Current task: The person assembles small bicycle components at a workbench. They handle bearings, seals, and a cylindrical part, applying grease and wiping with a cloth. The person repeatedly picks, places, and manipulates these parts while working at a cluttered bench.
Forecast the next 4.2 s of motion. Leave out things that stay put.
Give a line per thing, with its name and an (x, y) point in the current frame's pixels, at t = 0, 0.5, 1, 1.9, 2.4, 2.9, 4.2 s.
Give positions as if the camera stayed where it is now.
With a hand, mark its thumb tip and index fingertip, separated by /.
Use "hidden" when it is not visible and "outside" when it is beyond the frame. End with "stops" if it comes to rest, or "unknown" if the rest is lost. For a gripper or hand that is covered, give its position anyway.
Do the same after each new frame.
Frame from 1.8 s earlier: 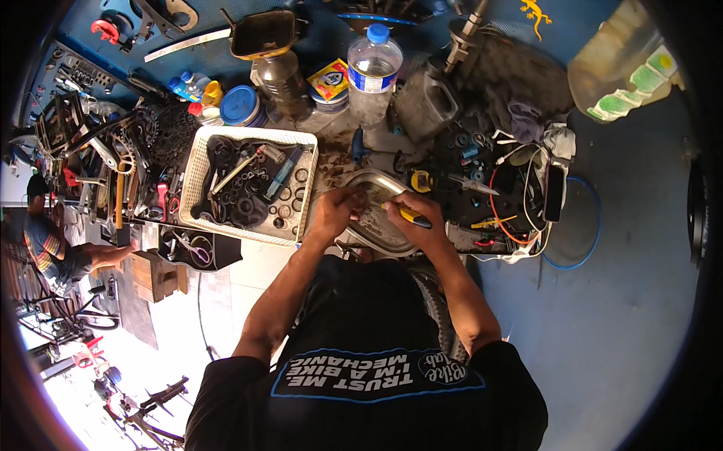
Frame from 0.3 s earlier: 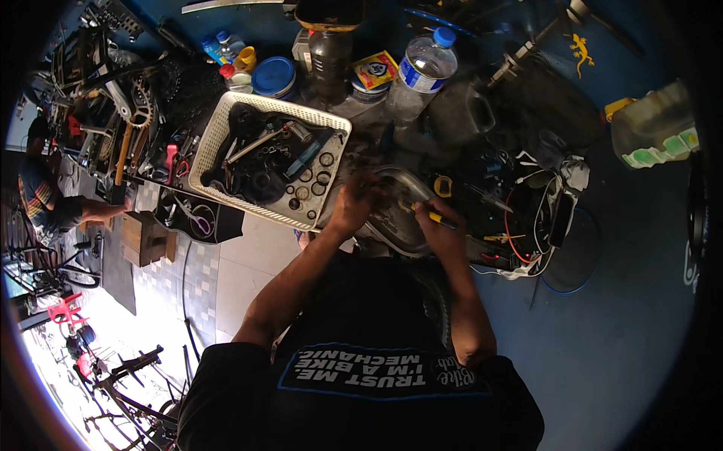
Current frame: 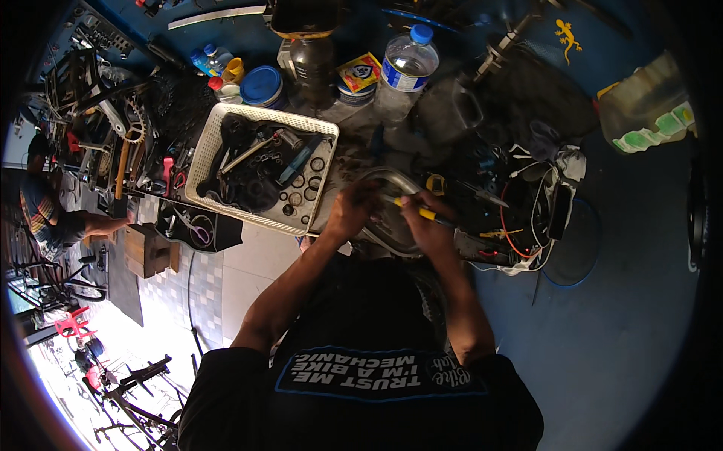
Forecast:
yellow-handled brush: (420, 211) (402, 221) stops
air blow gun with hose: hidden hidden hidden (358, 231) (227, 263) (209, 265) (206, 260)
left hand: (372, 198)/(378, 188) (372, 198)/(370, 193) (384, 204)/(380, 196) (222, 264)/(226, 259) (205, 260)/(208, 256) (204, 251)/(207, 247) (209, 257)/(211, 254)
right hand: (402, 204)/(407, 206) (409, 221)/(399, 206) (394, 273)/(390, 258) (348, 219)/(350, 218) (223, 271)/(235, 259) (210, 269)/(216, 268) (206, 266)/(213, 261)

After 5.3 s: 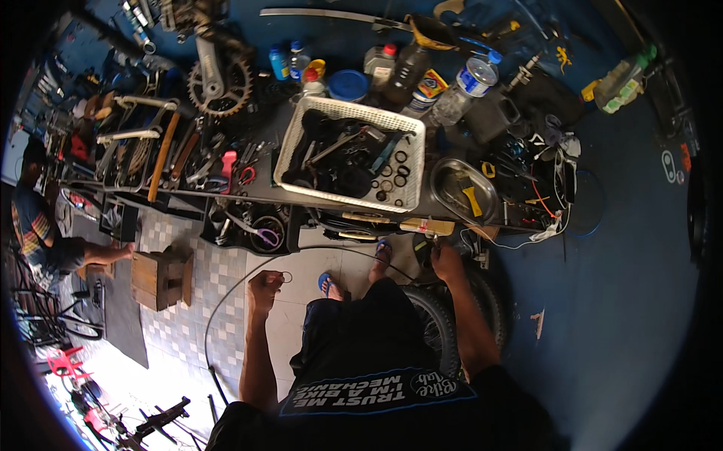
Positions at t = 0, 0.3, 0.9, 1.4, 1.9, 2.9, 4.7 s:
thin dark bearing ring: (285, 277) (329, 238) (431, 184) (428, 160) (399, 157) (346, 110) (352, 105)
air blow gun with hose: (435, 247) (440, 230) hidden hidden hidden hidden hidden
left hand: (282, 277)/(279, 277) (324, 240)/(320, 235) (423, 186)/(420, 177) (327, 134)/(311, 116) (357, 140)/(348, 121) (323, 103)/(349, 103) (328, 99)/(356, 99)
right hand: (432, 249)/(435, 240) (430, 230)/(432, 233) (444, 188)/(443, 173) (433, 166)/(435, 154) (407, 163)/(407, 149) (354, 114)/(358, 93) (356, 114)/(364, 90)

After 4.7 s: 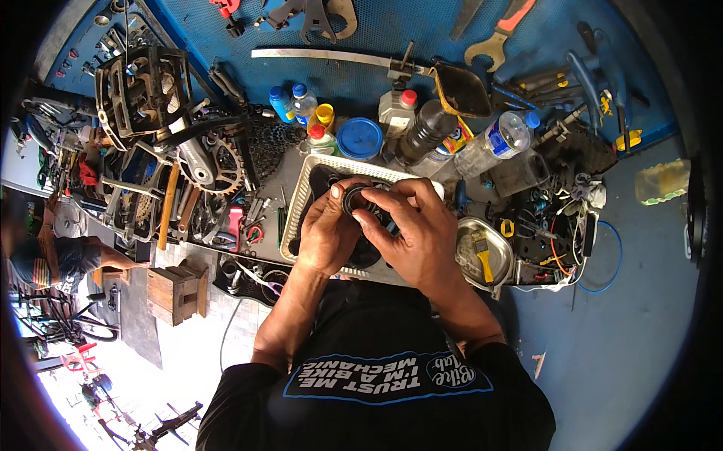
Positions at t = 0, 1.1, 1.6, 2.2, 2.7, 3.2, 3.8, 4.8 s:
left hand: (330, 188)/(364, 181) (326, 193)/(360, 185) (339, 206)/(362, 184) (349, 215)/(359, 186) (343, 213)/(353, 187) (344, 216)/(352, 188) (344, 213)/(353, 187) (333, 230)/(353, 179)
right hand: (361, 216)/(370, 193) (358, 220)/(367, 197) (364, 217)/(369, 196) (369, 227)/(373, 206) (366, 244)/(365, 208) (362, 250)/(365, 209) (362, 252)/(365, 205) (392, 246)/(414, 204)

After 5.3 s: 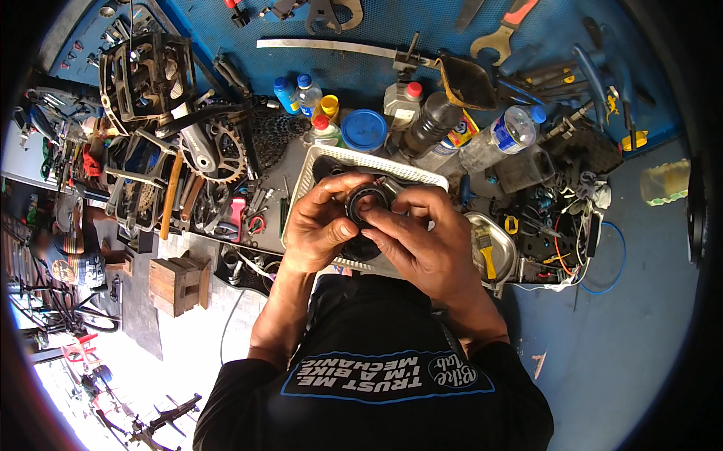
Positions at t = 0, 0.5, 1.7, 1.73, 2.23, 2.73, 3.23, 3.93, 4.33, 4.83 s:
black bottom bracket bearing cup: (367, 205) (372, 204) (368, 208) (366, 209) (367, 206) (350, 197) (357, 201) (318, 218) (301, 221) (296, 218)
left hand: (346, 232)/(359, 176) (363, 240)/(364, 178) (349, 241)/(359, 173) (348, 242)/(358, 172) (347, 239)/(358, 169) (297, 205)/(357, 171) (361, 232)/(345, 179) (309, 219)/(314, 210) (288, 222)/(296, 213) (279, 214)/(295, 210)
right hand: (371, 239)/(366, 210) (385, 218)/(394, 201) (416, 218)/(423, 206) (415, 219)/(422, 207) (413, 216)/(419, 202) (415, 216)/(422, 201) (459, 193)/(468, 178) (421, 174)/(422, 166) (371, 173)/(369, 164) (431, 192)/(437, 183)

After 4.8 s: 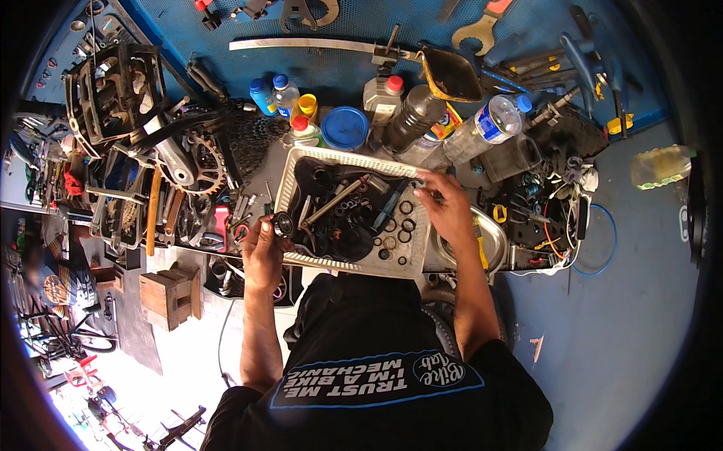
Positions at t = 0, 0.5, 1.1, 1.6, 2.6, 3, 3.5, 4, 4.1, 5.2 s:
black bottom bracket bearing cup: (281, 224) (280, 215) (257, 217) (258, 214) (270, 217) (294, 219) (326, 217) (333, 221) (332, 221) (345, 222)
blue grease syringe: (389, 206) (389, 206) (389, 206) (389, 206) (389, 206) (376, 201) (439, 229) (400, 248) (399, 249) (380, 253)
left hand: (263, 221)/(279, 215) (261, 215)/(275, 206) (237, 220)/(248, 209) (238, 218)/(249, 207) (247, 218)/(263, 204) (261, 217)/(295, 202) (292, 219)/(322, 198) (300, 229)/(326, 201) (300, 229)/(326, 201) (313, 212)/(344, 205)
right hand: (417, 188)/(423, 178) (445, 196)/(445, 193) (444, 194)/(447, 189) (441, 191)/(445, 192) (377, 235)/(367, 228) (391, 203)/(382, 191) (568, 197)/(487, 234) (535, 216)/(448, 258) (532, 216)/(445, 259) (510, 229)/(428, 276)

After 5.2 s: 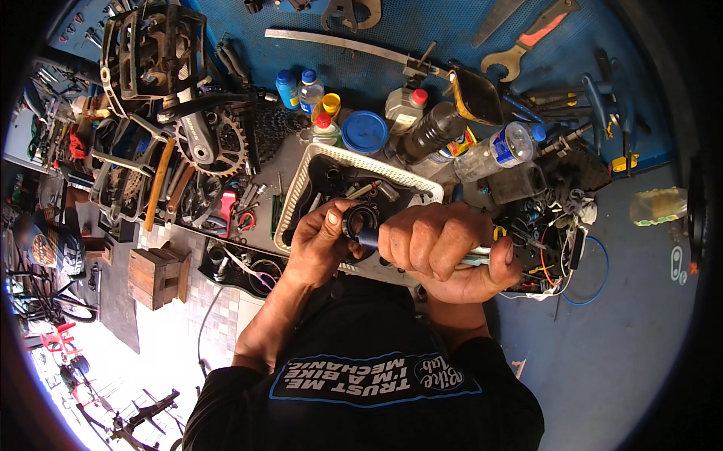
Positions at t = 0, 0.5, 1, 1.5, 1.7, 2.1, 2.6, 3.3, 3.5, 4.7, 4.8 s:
black bottom bracket bearing cup: (360, 222) (363, 226) (289, 206) (299, 210) (298, 209) (301, 209) (309, 211) (299, 216) stops
blue grease syringe: (427, 247) (446, 237) (443, 178) (352, 255) stops
left hand: (331, 209)/(360, 206) (332, 211)/(368, 212) (267, 203)/(284, 190) (274, 204)/(294, 192) (275, 202)/(296, 193) (276, 199)/(299, 193) (284, 203)/(304, 197) (277, 209)/(297, 203) (271, 212)/(293, 204) (273, 210)/(298, 201) (272, 209)/(302, 202)
right hand: (526, 242)/(445, 279) (537, 235)/(459, 269) (428, 203)/(431, 163) (368, 246)/(368, 229) (407, 228)/(404, 219) (424, 208)/(420, 202) (401, 233)/(403, 234) (376, 211)/(368, 198) (375, 211)/(370, 201) (335, 230)/(340, 219) (337, 223)/(343, 209)

